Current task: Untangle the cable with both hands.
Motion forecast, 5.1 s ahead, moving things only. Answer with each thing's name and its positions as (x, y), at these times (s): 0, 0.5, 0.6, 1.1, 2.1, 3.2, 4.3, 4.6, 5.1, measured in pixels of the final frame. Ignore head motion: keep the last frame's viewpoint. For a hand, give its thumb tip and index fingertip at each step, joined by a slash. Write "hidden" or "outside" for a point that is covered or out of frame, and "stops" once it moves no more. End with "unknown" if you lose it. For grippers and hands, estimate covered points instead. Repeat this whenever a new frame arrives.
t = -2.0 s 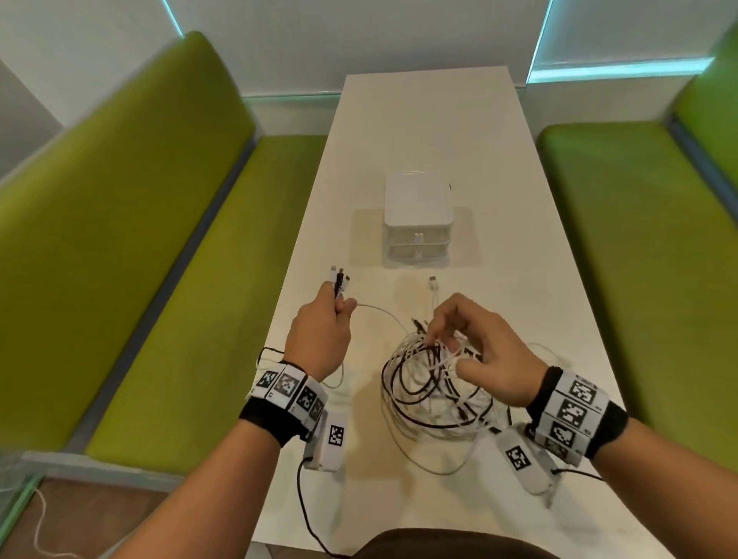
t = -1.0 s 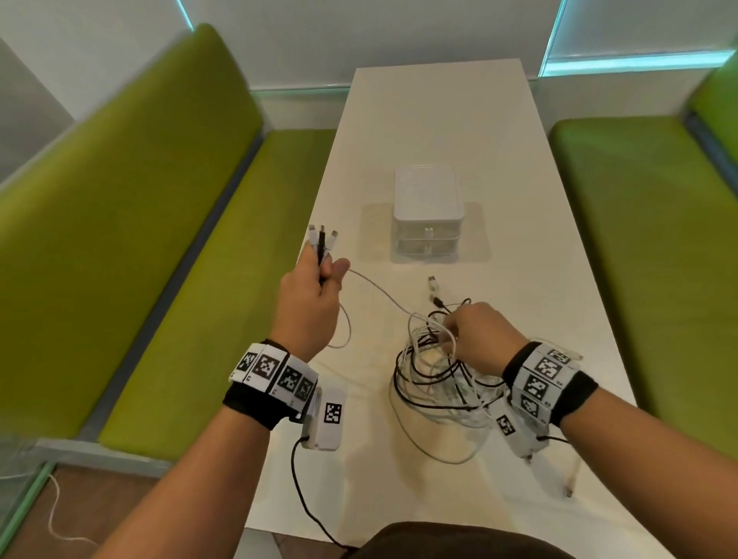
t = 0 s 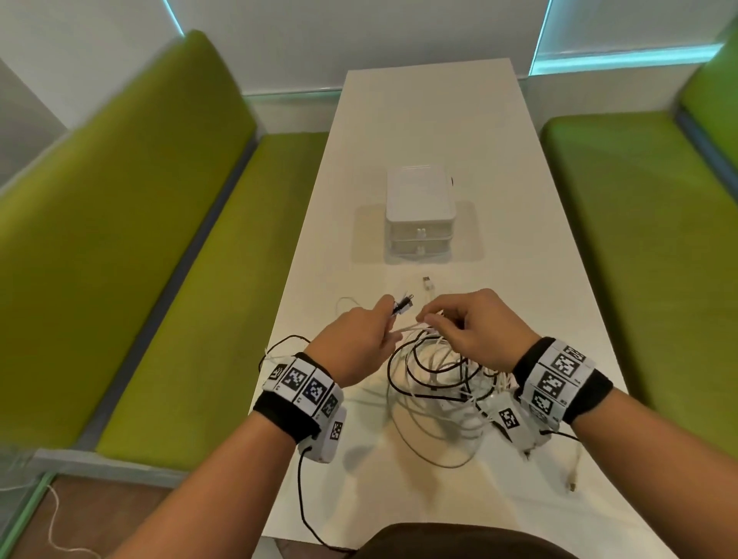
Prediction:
tangled bunch of black and white cables: (435, 373) (433, 370) (433, 370) (433, 372) (434, 355) (422, 349) (445, 304) (443, 304) (432, 314)
left hand: (397, 332)/(388, 323) (382, 306)/(370, 307) (382, 302)/(370, 300) (362, 316)/(364, 298) (347, 303)/(348, 298) (362, 270)/(349, 281) (360, 292)/(332, 293) (359, 316)/(336, 300) (377, 299)/(366, 301)
right hand: (424, 317)/(420, 322) (429, 303)/(429, 284) (420, 315)/(403, 282) (422, 323)/(415, 329) (430, 301)/(429, 304) (444, 367)/(434, 323) (415, 322)/(436, 341) (422, 316)/(417, 318) (427, 306)/(424, 306)

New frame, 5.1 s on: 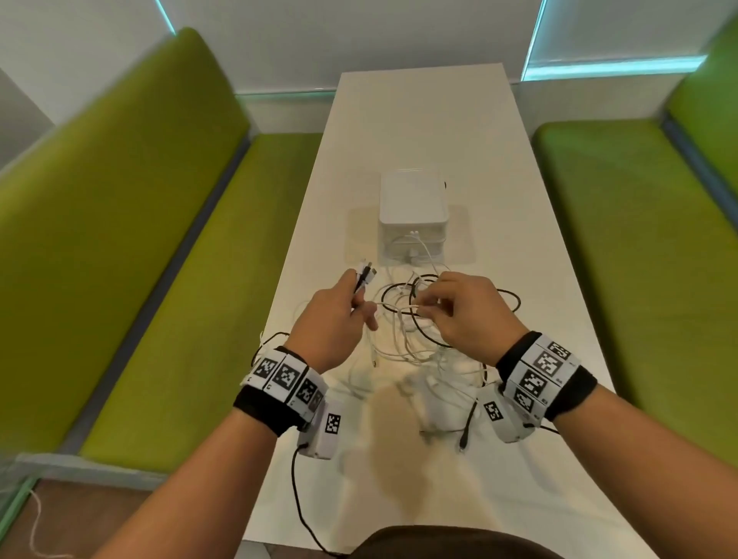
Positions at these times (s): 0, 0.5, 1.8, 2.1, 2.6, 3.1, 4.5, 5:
tangled bunch of black and white cables: (424, 317) (428, 319) (444, 309) (439, 314) (441, 318) (446, 310) (441, 313) (438, 316)
left hand: (369, 301)/(358, 303) (370, 300)/(355, 302) (380, 309)/(361, 312) (278, 340)/(271, 343) (283, 325)/(273, 318) (393, 328)/(397, 344) (384, 316)/(377, 312) (371, 326)/(348, 323)
right hand: (419, 309)/(416, 308) (428, 295)/(438, 303) (384, 347)/(378, 311) (431, 358)/(425, 355) (440, 445)/(441, 418) (413, 365)/(414, 351) (407, 357)/(432, 370) (427, 353)/(451, 368)

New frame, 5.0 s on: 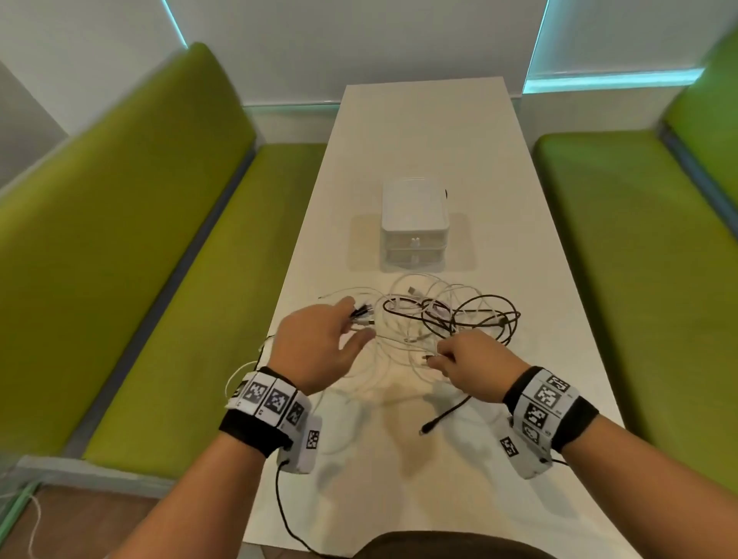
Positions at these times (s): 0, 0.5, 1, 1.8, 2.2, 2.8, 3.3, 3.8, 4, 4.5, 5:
tangled bunch of black and white cables: (438, 320) (434, 321) (434, 345) (437, 337) (434, 333) (433, 340) (444, 333) (437, 332) (437, 332) (451, 320) (433, 332)
left hand: (373, 329)/(351, 326) (414, 357)/(407, 343) (397, 322)/(379, 327) (405, 331)/(389, 332) (396, 302)/(384, 307) (407, 315)/(382, 324) (420, 329)/(409, 334) (357, 308)/(333, 314) (271, 293)/(257, 284) (402, 330)/(422, 335) (373, 350)/(341, 371)
right hand: (427, 357)/(451, 372) (423, 349)/(428, 363) (422, 314)/(404, 307) (407, 336)/(398, 338) (418, 324)/(459, 353) (412, 320)/(456, 340) (415, 324)/(432, 346) (432, 327)/(470, 342) (442, 339)/(449, 339) (399, 316)/(387, 318) (445, 282)/(428, 301)

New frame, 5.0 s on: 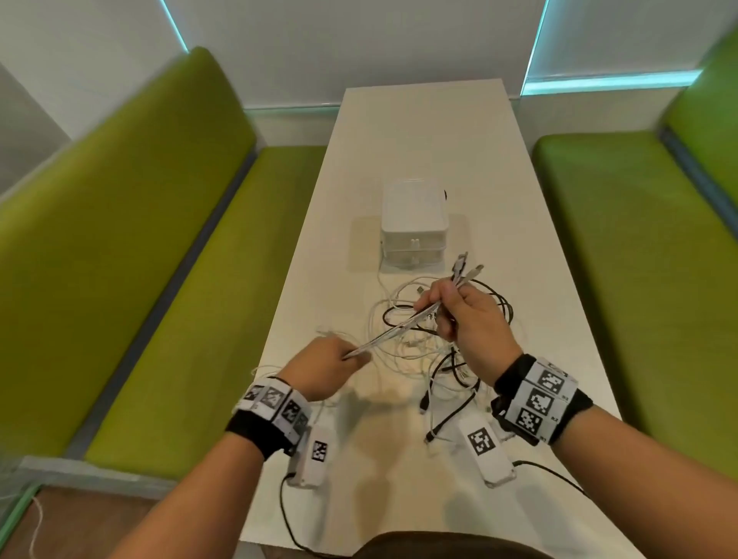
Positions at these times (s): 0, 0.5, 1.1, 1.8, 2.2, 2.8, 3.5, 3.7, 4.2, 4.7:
tangled bunch of black and white cables: (432, 332) (433, 334) (434, 338) (442, 330) (440, 329) (446, 329) (445, 328) (446, 328) (434, 348) (441, 333)
left hand: (373, 350)/(341, 371) (229, 350)/(227, 327) (404, 334)/(383, 351) (248, 369)/(219, 395) (270, 374)/(252, 360) (309, 370)/(272, 377) (198, 424)/(227, 401) (207, 471)/(236, 427) (427, 341)/(416, 278) (366, 339)/(337, 361)
right hand: (444, 282)/(428, 301) (474, 275)/(458, 296) (455, 257)/(436, 284) (542, 236)/(525, 251) (563, 234)/(546, 246) (573, 237)/(553, 249) (601, 235)/(580, 244) (617, 229)/(592, 239) (431, 263)/(415, 286) (495, 277)/(491, 267)

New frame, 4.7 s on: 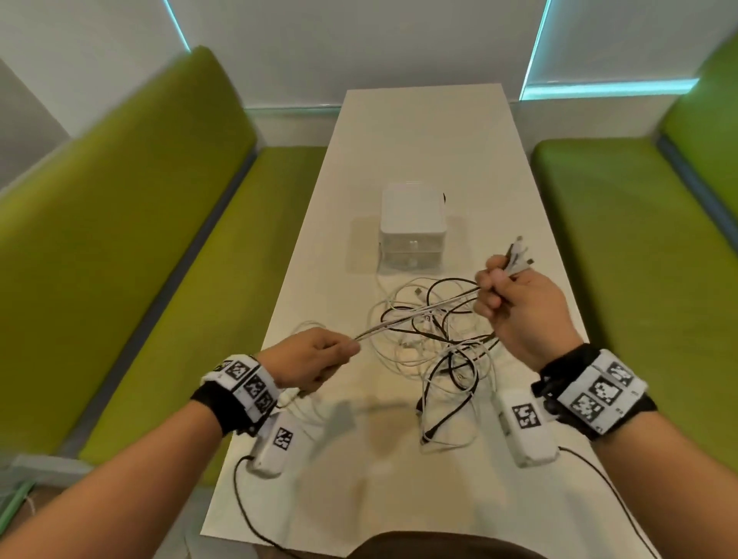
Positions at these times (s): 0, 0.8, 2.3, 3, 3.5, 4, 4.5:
left hand: (363, 339)/(334, 361) (283, 367)/(301, 319) (416, 299)/(424, 319) (415, 327)/(427, 348) (402, 315)/(392, 306) (400, 330)/(381, 325) (392, 340)/(386, 337)
right hand: (492, 279)/(489, 269) (385, 363)/(387, 357) (444, 373)/(422, 381) (432, 312)/(426, 299) (398, 372)/(393, 378) (432, 362)/(434, 364) (417, 351)/(408, 353)

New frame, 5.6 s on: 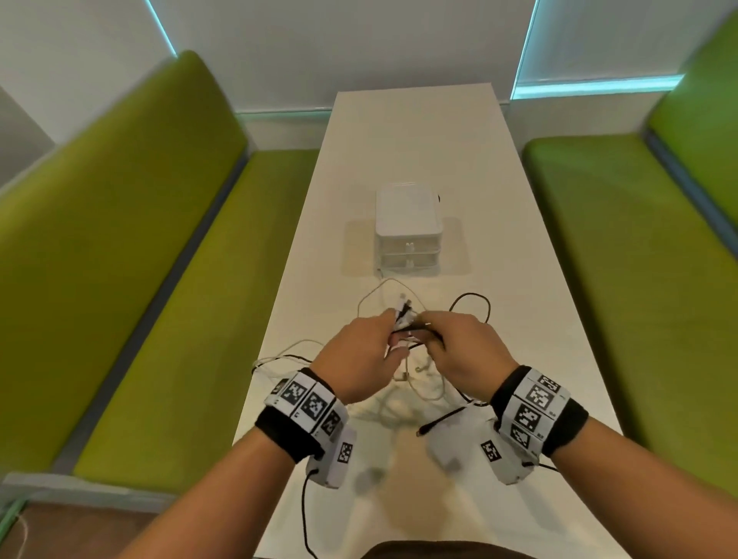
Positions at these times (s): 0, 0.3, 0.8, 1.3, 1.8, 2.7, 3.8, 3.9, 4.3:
tangled bunch of black and white cables: (420, 340) (420, 338) (403, 334) (383, 343) (375, 328) (382, 328) (394, 321) (392, 321) (397, 327)
left hand: (405, 340)/(396, 336) (405, 317)/(396, 316) (362, 317)/(352, 321) (362, 324)/(359, 329) (341, 329)/(330, 333) (373, 310)/(355, 310) (374, 310)/(371, 306) (371, 310)/(370, 316) (375, 306)/(380, 312)
right hand: (419, 330)/(408, 327) (421, 341)/(423, 342) (409, 322)/(416, 337) (379, 328)/(394, 335) (388, 330)/(381, 327) (387, 333)/(380, 318) (412, 323)/(413, 321) (419, 331)/(411, 336) (419, 335)/(451, 344)

